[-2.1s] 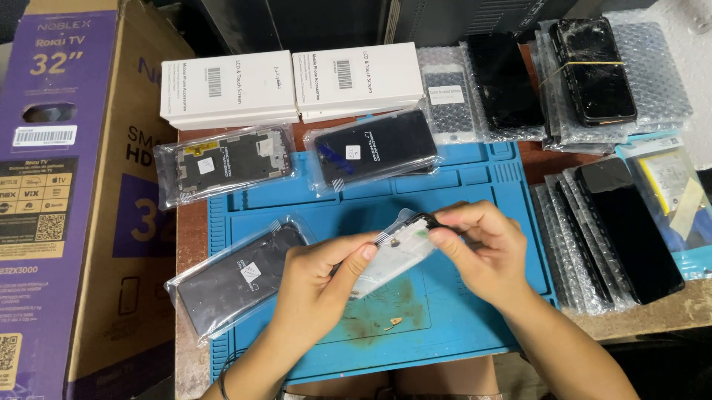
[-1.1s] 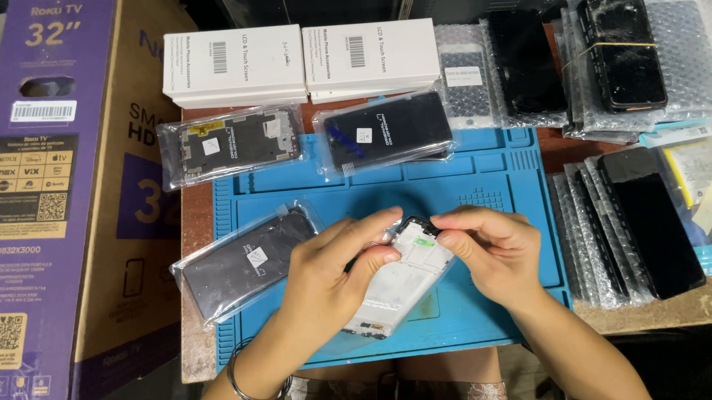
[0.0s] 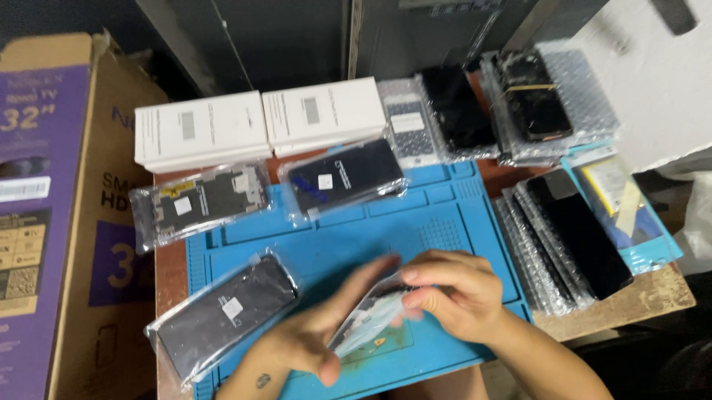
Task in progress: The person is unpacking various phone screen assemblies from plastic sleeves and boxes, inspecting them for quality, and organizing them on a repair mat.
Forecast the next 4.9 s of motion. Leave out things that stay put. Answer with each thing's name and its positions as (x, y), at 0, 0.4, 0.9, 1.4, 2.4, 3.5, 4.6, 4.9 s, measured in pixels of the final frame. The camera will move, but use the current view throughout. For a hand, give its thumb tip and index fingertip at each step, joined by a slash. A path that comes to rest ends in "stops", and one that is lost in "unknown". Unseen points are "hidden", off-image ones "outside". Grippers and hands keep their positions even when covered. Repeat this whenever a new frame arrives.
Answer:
sleeved screen with round yellow-blue sticker: (369, 317) (325, 305) (352, 296) (363, 278) (370, 253) (453, 101) (459, 109) (459, 109)
black screen assembly with orange flex cable: (458, 108) (448, 102) (491, 64) (506, 94) (449, 99) hidden hidden hidden
cracked black screen with silver back: (224, 317) (224, 317) (224, 317) (224, 317) (224, 317) (224, 317) (255, 298) (324, 248)
clear plastic sleeve with white label: (228, 311) (228, 311) (228, 311) (228, 311) (228, 311) (228, 311) (257, 298) (322, 249)
left hand: (324, 372)/(395, 259) (264, 298)/(370, 236) (337, 264)/(348, 254) (337, 255)/(346, 222) (329, 246)/(323, 220) (180, 231)/(205, 213) (257, 344)/(227, 270) (312, 285)/(310, 222)
right hand: (409, 298)/(406, 275) (421, 141)/(473, 90) (490, 94)/(522, 56) (574, 104)/(495, 86) (435, 131)/(467, 101) (443, 136)/(456, 101) (342, 269)/(330, 271) (390, 220)/(380, 210)

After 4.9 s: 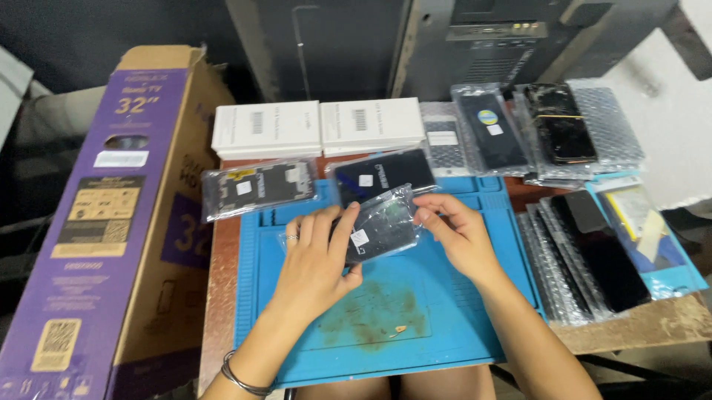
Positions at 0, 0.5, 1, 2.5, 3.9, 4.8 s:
cracked black screen with silver back: (362, 233) (374, 231) (402, 232) (407, 253) (451, 206) (349, 217)
clear plastic sleeve with white label: (359, 234) (372, 230) (399, 231) (404, 252) (367, 261) (348, 271)
left hand: (348, 264)/(357, 203) (368, 250)/(374, 204) (376, 265)/(373, 205) (367, 250)/(367, 263) (365, 251)/(370, 213) (308, 211)/(303, 178)
right hand: (423, 213)/(415, 204) (412, 236)/(425, 203) (438, 214)/(445, 186) (447, 216)/(445, 200) (524, 197)/(536, 185) (388, 267)/(387, 269)

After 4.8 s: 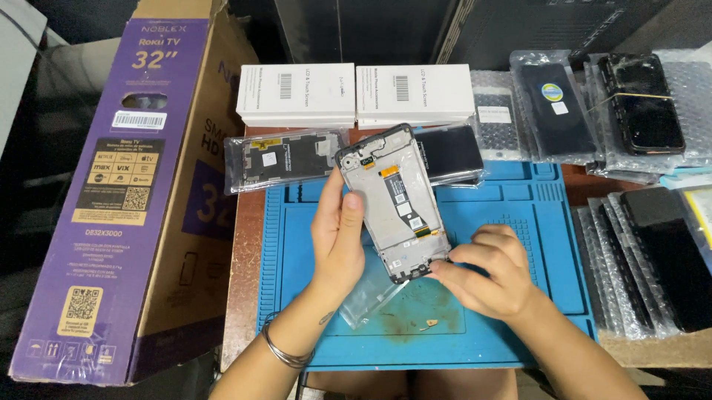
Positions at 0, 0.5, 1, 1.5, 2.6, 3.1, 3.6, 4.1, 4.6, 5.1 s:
cracked black screen with silver back: (393, 203) (407, 191) (407, 205) (419, 213) (445, 263) (449, 270) (444, 269) (420, 241) (418, 224) (416, 226)
left hand: (347, 194)/(342, 155) (383, 207)/(343, 153) (427, 220)/(421, 221) (412, 212)/(409, 221) (438, 267)/(440, 254) (447, 260)/(437, 260) (437, 255)/(428, 255) (420, 231)/(411, 226) (409, 205)/(412, 202) (413, 209)/(412, 208)
right hand: (434, 263)/(432, 265) (461, 242)/(476, 234) (451, 243)/(460, 242) (473, 234)/(477, 230) (485, 233)/(478, 232) (477, 234)/(469, 231) (465, 228)/(466, 206) (434, 255)/(434, 206) (438, 253)/(425, 213) (436, 268)/(426, 232)

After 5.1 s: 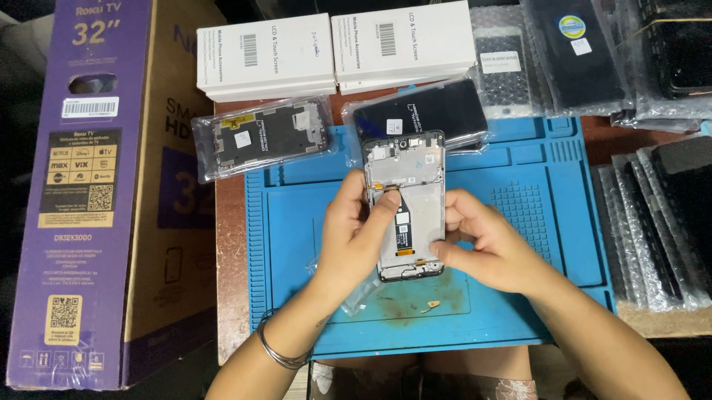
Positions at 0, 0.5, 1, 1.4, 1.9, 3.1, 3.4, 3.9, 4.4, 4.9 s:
cracked black screen with silver back: (405, 207) (408, 205) (423, 194) (408, 205) (410, 206) (416, 185) (416, 207) (567, 129) (582, 136) (588, 148)
clear plastic sleeve with white label: (356, 284) (356, 284) (356, 284) (356, 284) (356, 284) (356, 284) (356, 284) (395, 232) (409, 230) (434, 223)
left hand: (397, 190)/(396, 189) (398, 195)/(391, 197) (426, 232)/(411, 183) (392, 193)/(393, 162) (384, 195)/(383, 164) (380, 191)/(381, 171) (376, 190)/(374, 168) (421, 274)/(366, 182) (405, 267)/(394, 185) (424, 248)/(408, 180)
right hand: (432, 250)/(418, 210) (428, 239)/(414, 214) (431, 232)/(425, 201) (423, 245)/(418, 210) (424, 246)/(420, 209) (407, 290)/(395, 246) (496, 206)/(475, 195) (579, 145)/(623, 114) (602, 152)/(647, 116) (606, 170)/(674, 119)

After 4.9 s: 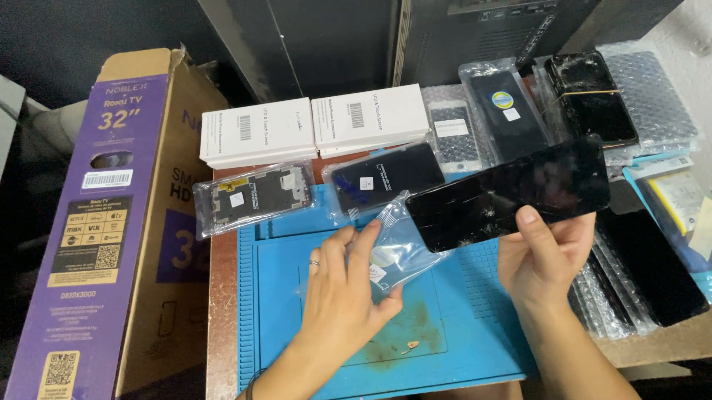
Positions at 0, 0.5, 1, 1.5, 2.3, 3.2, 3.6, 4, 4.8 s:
cracked black screen with silver back: (508, 194) (549, 185) (522, 186) (564, 197) (534, 272) (498, 240) (478, 234) (494, 221) (432, 250)
clear plastic sleeve with white label: (384, 258) (395, 250) (348, 245) (370, 255) (415, 277) (413, 268) (417, 263) (431, 266) (395, 285)
left hand: (395, 286)/(374, 226) (412, 292)/(385, 235) (343, 232)/(359, 246) (383, 262)/(374, 265) (417, 307)/(400, 291) (375, 279)/(394, 257) (376, 273)/(392, 247) (377, 274)/(388, 247) (368, 262)/(384, 248)
right hand: (523, 211)/(564, 171) (561, 209)/(608, 157) (539, 203)/(571, 156) (583, 219)/(590, 157) (559, 279)/(596, 259) (512, 257)/(548, 218) (488, 244)/(513, 217) (509, 232)/(544, 188) (476, 242)/(502, 198)

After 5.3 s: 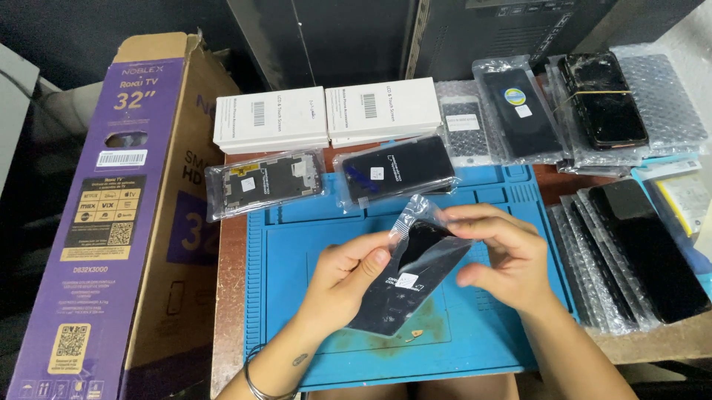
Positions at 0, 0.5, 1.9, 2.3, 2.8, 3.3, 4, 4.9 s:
cracked black screen with silver back: (411, 278) (412, 277) (414, 176) (457, 141) (523, 112) (515, 109) (523, 114) (523, 114)
clear plastic sleeve with white label: (406, 274) (411, 274) (413, 169) (455, 135) (519, 107) (512, 106) (521, 108) (521, 108)
white LCD screen box: (382, 106) (382, 106) (382, 106) (382, 106) (382, 106) (382, 106) (378, 109) (413, 224)
left hand: (384, 254)/(397, 235) (393, 263)/(408, 244) (394, 237)/(396, 214) (398, 239)/(400, 226) (370, 223)/(376, 216) (366, 218)/(368, 201) (369, 216)/(371, 204) (374, 232)/(357, 181)
right hand: (460, 282)/(455, 231) (442, 258)/(458, 243) (433, 226)/(433, 232) (493, 186)/(492, 173) (534, 151)/(577, 138) (518, 161)/(548, 140) (405, 143)/(411, 89) (427, 272)/(476, 177)

